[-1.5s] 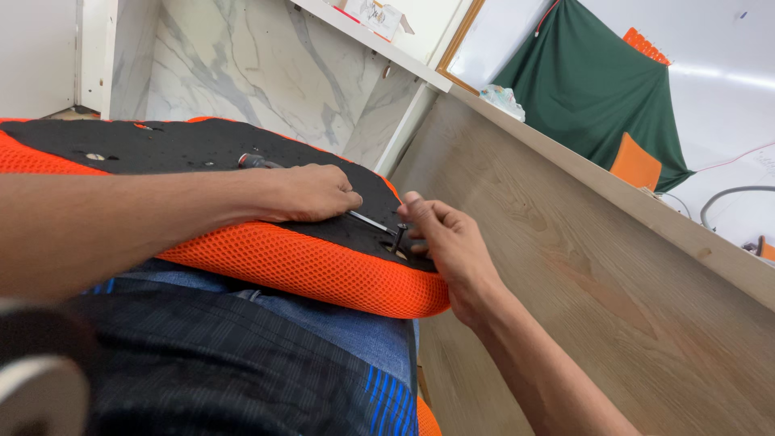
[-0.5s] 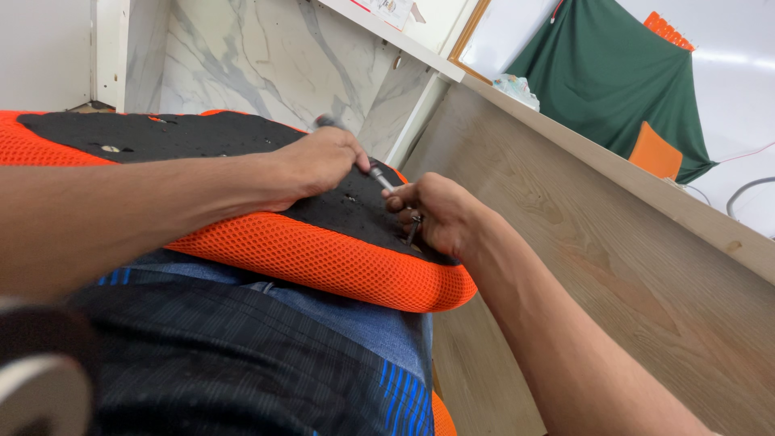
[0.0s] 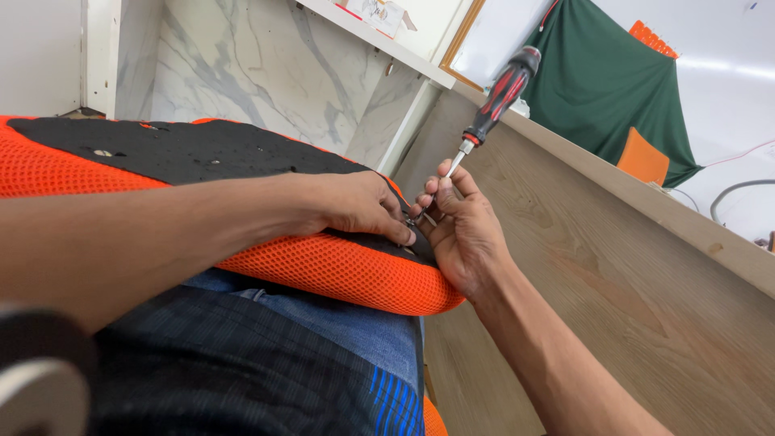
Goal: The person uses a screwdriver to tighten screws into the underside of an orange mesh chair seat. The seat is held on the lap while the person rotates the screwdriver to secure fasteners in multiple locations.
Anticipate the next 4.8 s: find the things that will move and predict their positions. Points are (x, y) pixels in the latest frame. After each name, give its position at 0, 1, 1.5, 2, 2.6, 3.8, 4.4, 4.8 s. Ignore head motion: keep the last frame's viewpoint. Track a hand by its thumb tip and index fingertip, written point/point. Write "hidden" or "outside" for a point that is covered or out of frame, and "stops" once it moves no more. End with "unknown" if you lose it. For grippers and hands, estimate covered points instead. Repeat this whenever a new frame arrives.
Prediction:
red and black screwdriver: (476, 133) (464, 129) (455, 125) (458, 130) (437, 122) (463, 132) (468, 135) (443, 121)
orange mesh chair seat: (224, 188) (222, 188) (222, 185) (223, 185) (230, 185) (241, 193) (241, 186) (255, 184)
black screw: (410, 236) (411, 233) (408, 240) (409, 241) (410, 242) (417, 253) (422, 254) (405, 245)
left hand: (409, 246)/(394, 243) (409, 252)/(395, 248) (423, 224)/(416, 225) (423, 220)/(426, 223) (424, 224)/(424, 228) (432, 239)/(433, 239) (435, 236)/(434, 241) (412, 216)/(405, 232)
right hand: (441, 177)/(442, 168) (433, 183)/(430, 174) (435, 176)/(421, 174) (434, 186)/(424, 175) (432, 181)/(417, 176) (437, 192)/(432, 194) (445, 193)/(439, 190) (420, 174)/(413, 171)

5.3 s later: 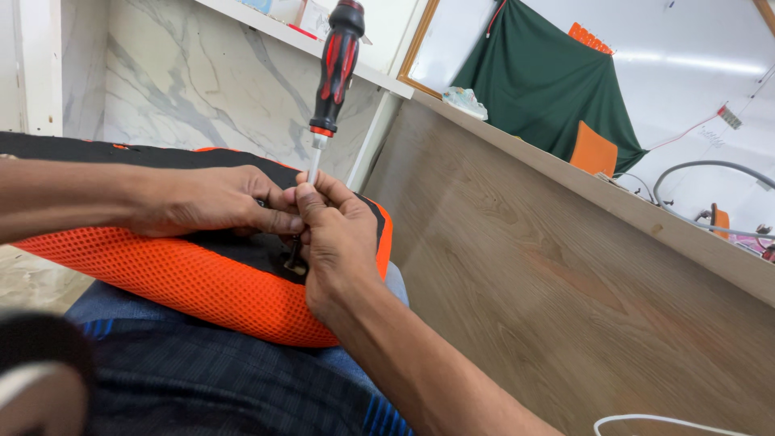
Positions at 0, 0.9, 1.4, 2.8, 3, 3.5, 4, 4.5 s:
red and black screwdriver: (323, 122) (343, 133) (295, 120) (322, 139) (311, 148) (298, 136) (265, 112) (242, 108)
orange mesh chair seat: (182, 218) (155, 229) (164, 233) (184, 241) (201, 237) (190, 244) stops
black screw: (293, 253) (285, 257) (289, 257) (278, 261) (238, 254) (221, 251) (237, 254) (229, 259)
left hand: (309, 223)/(299, 249) (299, 236)/(295, 237) (305, 237)/(296, 243) (294, 237)/(290, 258) (259, 232)/(244, 254) (247, 227)/(234, 248) (244, 223)/(249, 243) (240, 233)/(246, 239)
right hand: (303, 183)/(297, 179) (311, 194)/(299, 189) (289, 194)/(281, 186) (367, 241)/(355, 257) (362, 248)/(354, 263) (316, 157)/(299, 170) (243, 146)/(241, 154) (238, 153)/(215, 152)

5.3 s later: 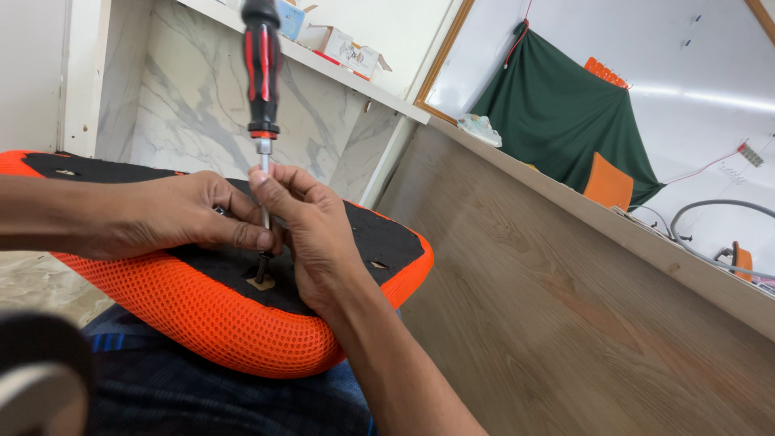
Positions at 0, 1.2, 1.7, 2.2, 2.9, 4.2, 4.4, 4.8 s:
red and black screwdriver: (263, 124) (276, 128) (283, 130) (289, 135) (273, 135) (289, 140) (288, 138) (264, 133)
left hand: (269, 244)/(272, 252) (279, 251)/(268, 256) (272, 246)/(269, 254) (279, 247)/(281, 251) (273, 262)/(275, 258) (279, 262)/(278, 257) (273, 265)/(275, 261) (265, 267)/(257, 253)
right hand: (261, 172)/(255, 177) (269, 172)/(264, 170) (273, 174)/(267, 173) (283, 174)/(261, 181) (264, 183)/(260, 186) (278, 173)/(269, 176) (278, 174)/(273, 185) (269, 180)/(263, 174)

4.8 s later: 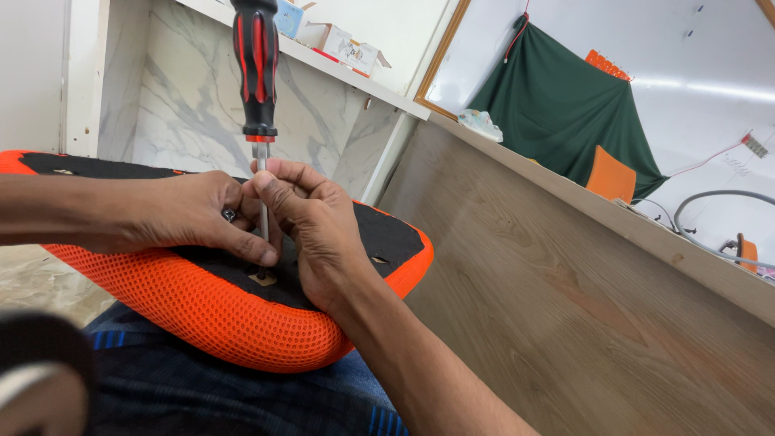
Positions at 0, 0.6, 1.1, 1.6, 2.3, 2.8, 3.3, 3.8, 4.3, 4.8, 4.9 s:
red and black screwdriver: (259, 126) (293, 137) (308, 146) (284, 138) (280, 139) (279, 137) (286, 141) (289, 142) (278, 143) (280, 141) (271, 141)
left hand: (264, 261)/(256, 247) (276, 258)/(275, 260) (280, 255)/(287, 258) (269, 259)/(280, 259) (265, 260)/(279, 268) (267, 254)/(253, 252) (267, 256)/(267, 255) (272, 262)/(266, 263) (270, 257)/(272, 264) (270, 256)/(277, 268) (275, 256)/(279, 267)
right hand: (265, 173)/(259, 167) (278, 167)/(265, 175) (291, 167)/(274, 174) (280, 169)/(259, 180) (279, 172)/(254, 173) (276, 170)/(258, 173) (271, 170)/(264, 180) (274, 172)/(269, 184) (270, 175)/(261, 187) (266, 172)/(256, 183) (274, 172)/(249, 179)

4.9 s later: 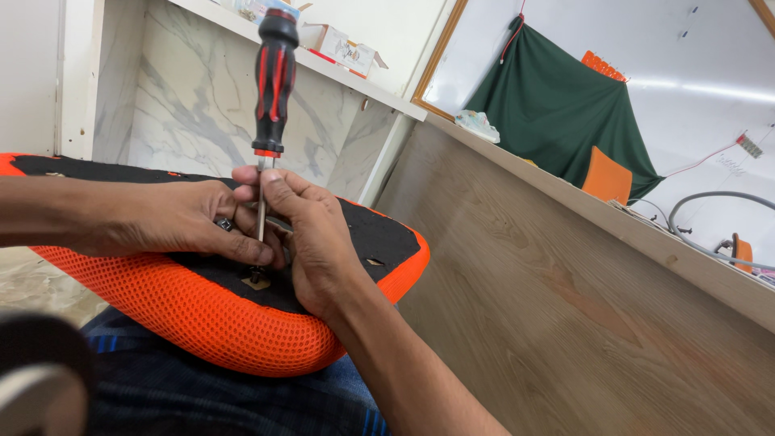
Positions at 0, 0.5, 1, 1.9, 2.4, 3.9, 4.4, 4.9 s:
red and black screwdriver: (268, 143) (253, 141) (256, 142) (271, 145) (265, 145) (272, 151) (294, 155) (266, 151)
left hand: (272, 258)/(276, 270) (268, 259)/(275, 266) (270, 253)/(276, 254) (267, 260)/(281, 262) (278, 261)/(283, 268) (264, 269)/(267, 278) (264, 273)/(251, 273) (268, 224)/(266, 239)
right hand: (270, 174)/(246, 181) (260, 176)/(241, 178) (260, 177)/(242, 181) (264, 175)/(241, 181) (265, 176)/(243, 183) (258, 185)/(252, 193) (265, 180)/(283, 196) (254, 188)/(256, 179)

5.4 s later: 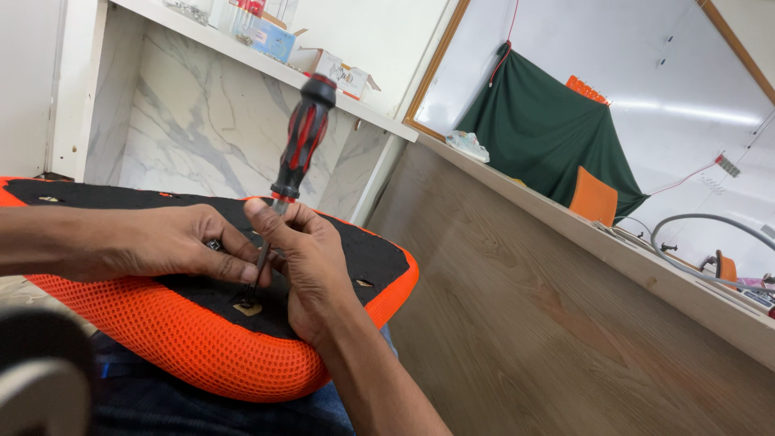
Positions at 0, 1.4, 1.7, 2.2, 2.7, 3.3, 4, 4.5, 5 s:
red and black screwdriver: (286, 187) (280, 185) (260, 182) (281, 185) (277, 186) (283, 186) (354, 213) (356, 202) (322, 190)
left hand: (257, 278)/(263, 286) (243, 298)/(244, 303) (245, 297)/(253, 303) (254, 293)/(254, 297) (251, 285)/(247, 292) (259, 284)/(261, 295) (267, 279)/(260, 266) (273, 285)/(269, 276) (250, 240)/(254, 257)
right hand: (258, 205)/(263, 218) (261, 208)/(249, 206) (255, 216)/(258, 205) (256, 212)/(271, 226) (263, 214)/(253, 220) (261, 215)/(260, 226) (333, 215)/(326, 220) (334, 210)/(329, 215) (303, 205)/(300, 206)

